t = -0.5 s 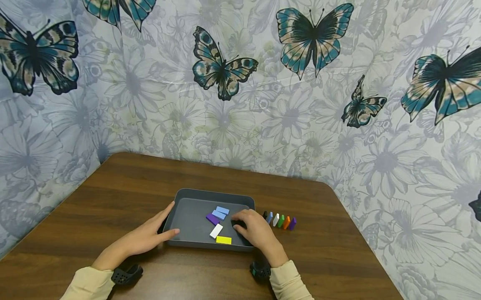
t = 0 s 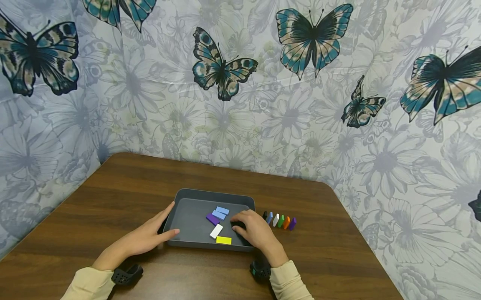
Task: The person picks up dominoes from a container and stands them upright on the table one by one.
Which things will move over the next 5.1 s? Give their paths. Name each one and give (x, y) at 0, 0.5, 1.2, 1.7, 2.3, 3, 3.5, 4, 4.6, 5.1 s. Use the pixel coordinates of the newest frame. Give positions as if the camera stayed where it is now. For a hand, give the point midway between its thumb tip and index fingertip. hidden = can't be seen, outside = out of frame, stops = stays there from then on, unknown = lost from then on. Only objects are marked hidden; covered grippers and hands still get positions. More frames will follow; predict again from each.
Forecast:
black domino: (238, 223) (238, 222) (239, 219) (241, 216) (244, 213) (251, 213) (257, 213) (262, 215) (267, 215) (266, 220)
right hand: (230, 227) (230, 224) (232, 221) (236, 218) (240, 216) (248, 215) (254, 216) (260, 217) (264, 217) (264, 223)

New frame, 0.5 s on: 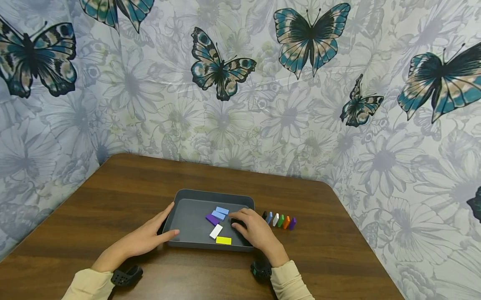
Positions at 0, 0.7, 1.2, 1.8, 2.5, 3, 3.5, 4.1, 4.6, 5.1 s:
black domino: (238, 222) (239, 218) (241, 216) (244, 213) (251, 213) (257, 213) (261, 215) (266, 215) (266, 219) (265, 225)
right hand: (229, 224) (231, 221) (236, 218) (240, 216) (247, 215) (254, 216) (259, 216) (264, 217) (264, 222) (265, 226)

